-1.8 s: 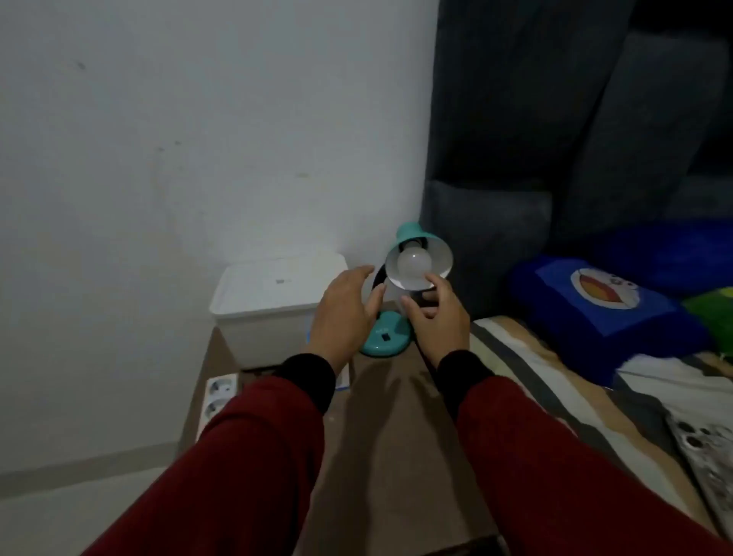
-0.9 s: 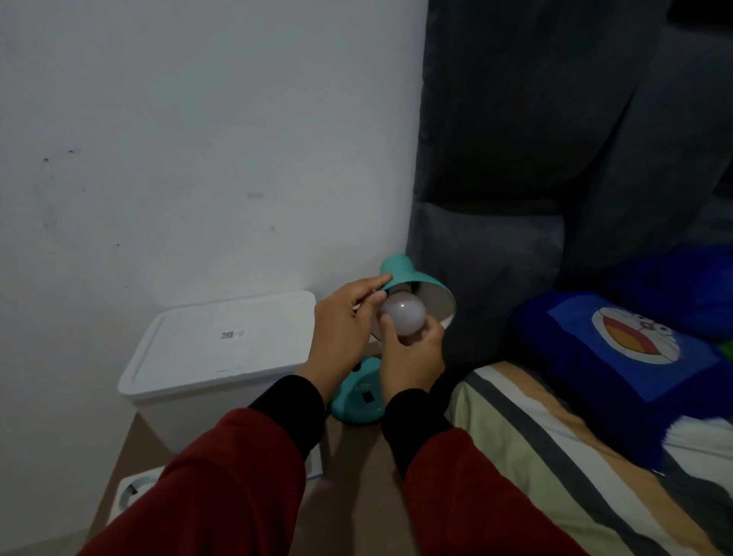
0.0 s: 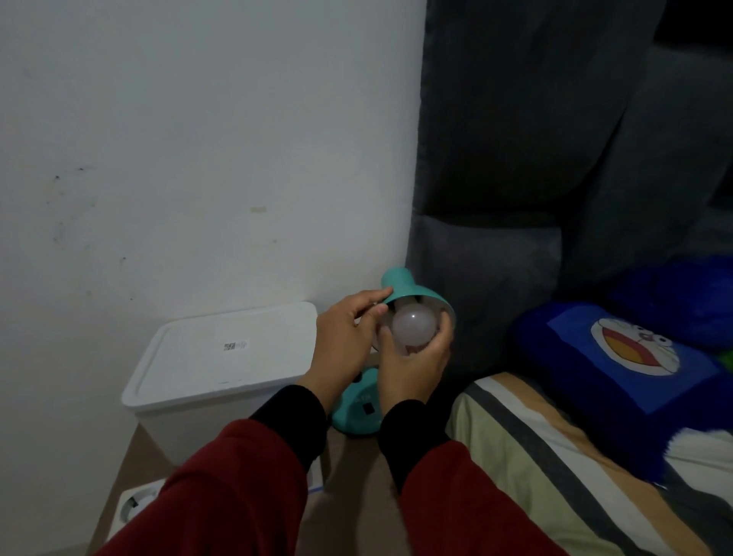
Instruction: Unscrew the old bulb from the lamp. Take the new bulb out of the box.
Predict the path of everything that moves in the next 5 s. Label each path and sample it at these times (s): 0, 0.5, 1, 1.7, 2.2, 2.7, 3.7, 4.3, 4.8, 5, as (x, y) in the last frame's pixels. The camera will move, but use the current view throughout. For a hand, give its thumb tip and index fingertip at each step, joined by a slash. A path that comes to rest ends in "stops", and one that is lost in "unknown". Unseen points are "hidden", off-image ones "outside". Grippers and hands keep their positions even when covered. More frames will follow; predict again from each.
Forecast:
white light bulb with printed label: (413, 324) (409, 322) (404, 324) (408, 326) (410, 326) (415, 337) (370, 473) (355, 482) (339, 482) (339, 482)
small blue and white bulb carton: (315, 477) (315, 477) (315, 477) (315, 477) (315, 477) (315, 477) (296, 452) stops
left hand: (379, 303)/(388, 284) (379, 302)/(389, 284) (379, 301)/(389, 283) (380, 302)/(391, 283) (381, 303)/(392, 284) (382, 300)/(387, 277) (290, 462)/(298, 428) (285, 450)/(274, 422) (285, 448)/(262, 418) (287, 448)/(265, 406)
right hand: (383, 327)/(435, 309) (383, 324)/(434, 312) (380, 327)/(427, 311) (382, 320)/(434, 305) (383, 319)/(435, 305) (390, 345)/(427, 315) (376, 490)/(368, 445) (358, 496)/(350, 430) (309, 459)/(310, 420) (314, 443)/(316, 413)

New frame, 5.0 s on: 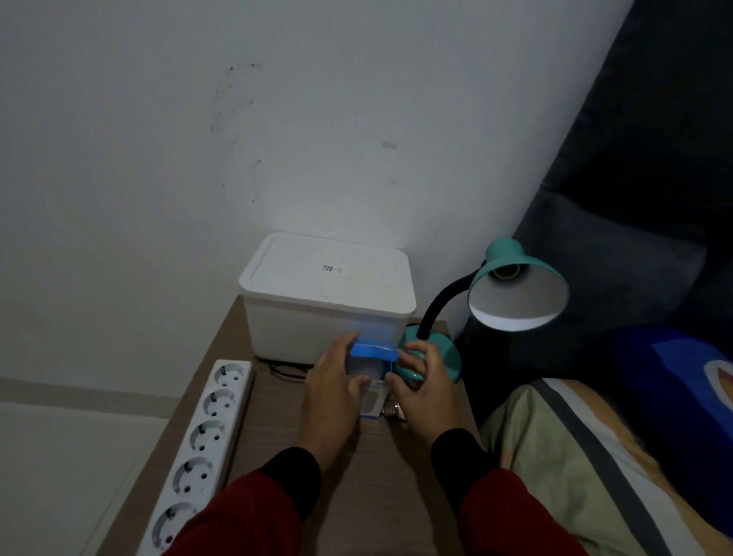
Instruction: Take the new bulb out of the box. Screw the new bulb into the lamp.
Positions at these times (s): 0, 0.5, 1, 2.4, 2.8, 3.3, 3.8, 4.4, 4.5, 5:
plain white light bulb: hidden (367, 362) (362, 360) (451, 342) (436, 337) (440, 338) (530, 325) (515, 297) (514, 298) (508, 292)
small blue and white bulb carton: (371, 378) (362, 380) (362, 382) (368, 388) (365, 384) (365, 379) (383, 392) stops
left hand: (363, 372)/(354, 329) (367, 374)/(370, 303) (368, 379)/(367, 300) (354, 385)/(352, 377) (353, 372)/(362, 357) (359, 377)/(361, 367) (485, 272)/(492, 255) (500, 259)/(509, 250) stops
right hand: (389, 376)/(399, 351) (368, 365)/(376, 337) (362, 371)/(367, 339) (464, 340)/(468, 309) (446, 335)/(452, 307) (433, 348)/(453, 319) (508, 315)/(553, 307) (494, 287)/(537, 290) (496, 286)/(537, 293) (484, 291)/(533, 291)

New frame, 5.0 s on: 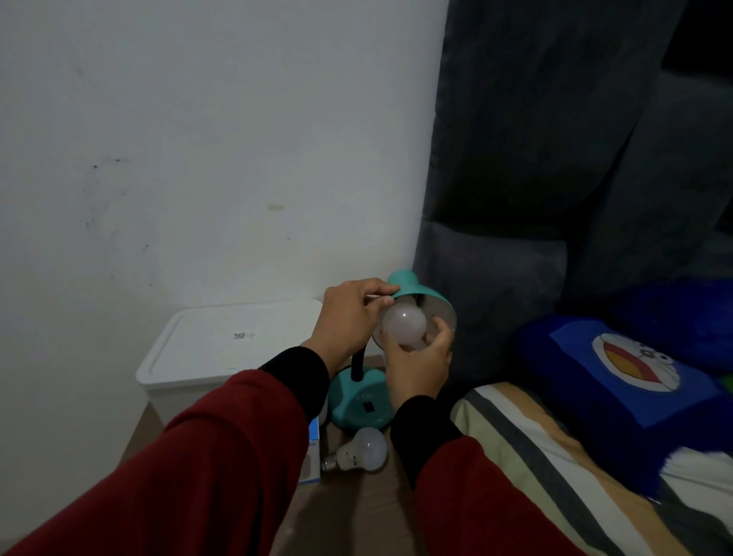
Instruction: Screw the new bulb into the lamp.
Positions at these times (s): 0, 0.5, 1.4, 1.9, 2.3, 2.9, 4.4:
right hand: (382, 325)/(428, 314) (395, 318)/(434, 304) (392, 320)/(431, 312) (385, 321)/(426, 311) (403, 320)/(432, 317) (399, 311)/(418, 328) (396, 313)/(431, 317)

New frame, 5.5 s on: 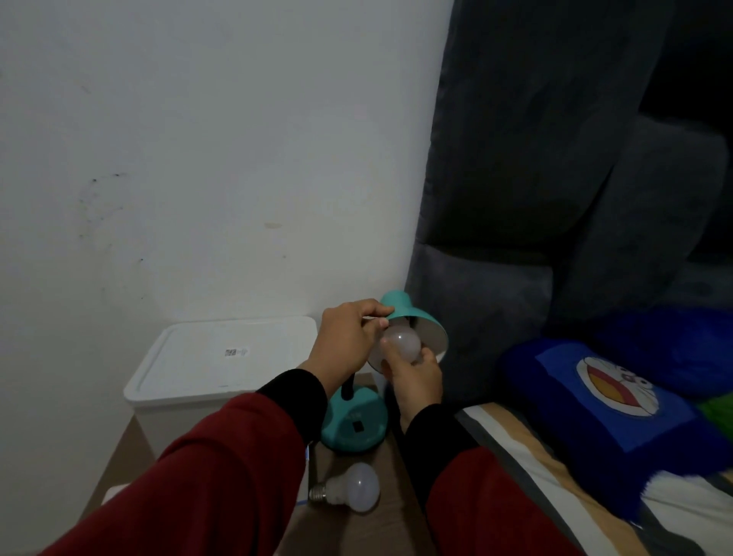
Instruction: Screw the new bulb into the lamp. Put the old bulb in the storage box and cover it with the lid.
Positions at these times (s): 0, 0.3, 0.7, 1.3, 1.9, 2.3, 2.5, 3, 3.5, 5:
white plastic storage box lid: (230, 354) (230, 354) (230, 354) (230, 354) (238, 352) (236, 336) (234, 324) (241, 421) outside outside
left hand: (380, 316)/(390, 304) (371, 316)/(365, 293) (286, 386)/(275, 365) (168, 428)/(159, 366) (190, 397)/(169, 365) (183, 371)/(156, 345) (178, 365)/(148, 334) (143, 549)/(102, 485) outside (195, 524)/(176, 508)
right hand: (377, 339)/(404, 339) (390, 360)/(411, 359) (368, 423)/(396, 411) (263, 425)/(269, 359) (277, 391)/(289, 353) (268, 368)/(286, 339) (267, 364)/(286, 331) (284, 528)/(321, 454) outside (340, 510)/(342, 442)

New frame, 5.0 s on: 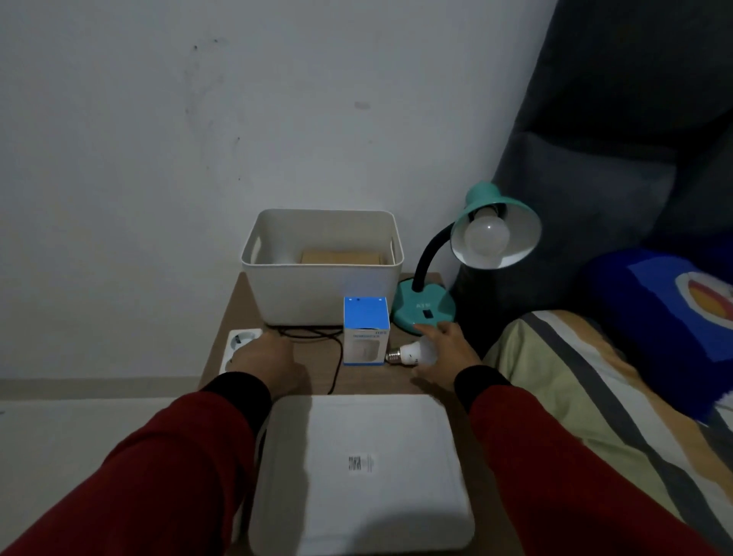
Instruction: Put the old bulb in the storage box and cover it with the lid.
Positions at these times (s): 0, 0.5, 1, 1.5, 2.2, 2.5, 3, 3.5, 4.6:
white light bulb with printed label: (415, 353) (425, 347) (381, 220) (342, 252) (344, 255) (344, 255) (344, 255) (344, 255) hidden
white plastic storage box lid: (361, 468) (361, 468) (361, 468) (361, 468) (361, 468) (361, 468) (361, 468) (359, 468) (312, 243)
left hand: (300, 363)/(283, 351) (293, 351)/(280, 330) (291, 232)/(281, 218) (306, 258)/(295, 249) (289, 237)/(285, 223) (280, 250)/(265, 236) (316, 458)/(279, 411) (337, 491)/(291, 433) (283, 268)/(246, 244)
right hand: (415, 373)/(417, 323) (430, 365)/(426, 329) (376, 238)/(380, 208) (343, 266)/(343, 243) (363, 243)/(381, 232) (388, 253)/(412, 250) (396, 466)/(421, 415) (392, 501)/(432, 444) (355, 258)/(390, 234)

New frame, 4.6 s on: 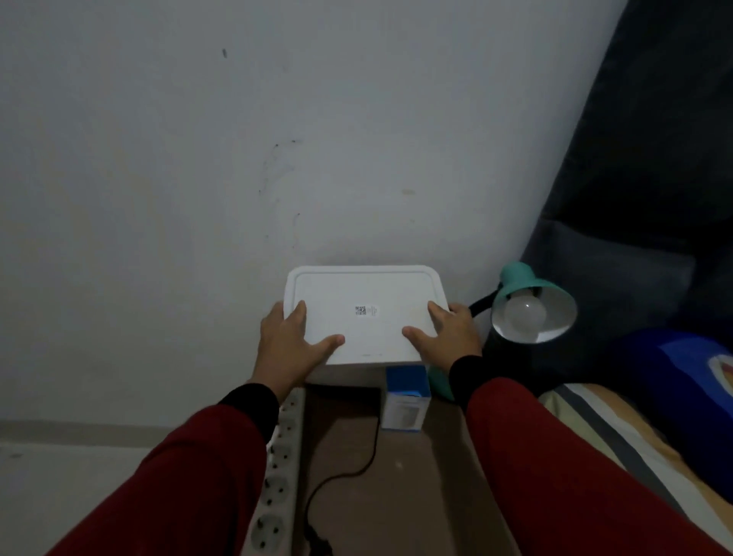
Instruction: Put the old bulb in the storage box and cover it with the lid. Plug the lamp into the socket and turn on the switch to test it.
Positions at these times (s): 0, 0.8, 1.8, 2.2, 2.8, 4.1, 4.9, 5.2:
black lamp plug with cord: (317, 543) hidden hidden hidden hidden (309, 551) (264, 495) (261, 501)
left hand: (342, 336)/(307, 311) (351, 304)/(319, 308) (345, 301)/(315, 305) (342, 303)/(314, 299) (303, 322)/(286, 314) (253, 540)/(247, 503) (253, 540)/(248, 501) (255, 521)/(254, 481)
right hand: (406, 329)/(434, 306) (402, 305)/(427, 304) (401, 308)/(424, 304) (403, 310)/(422, 304) (414, 335)/(434, 326) (306, 552)/(323, 502) (277, 472)/(270, 427) (271, 485)/(269, 467)

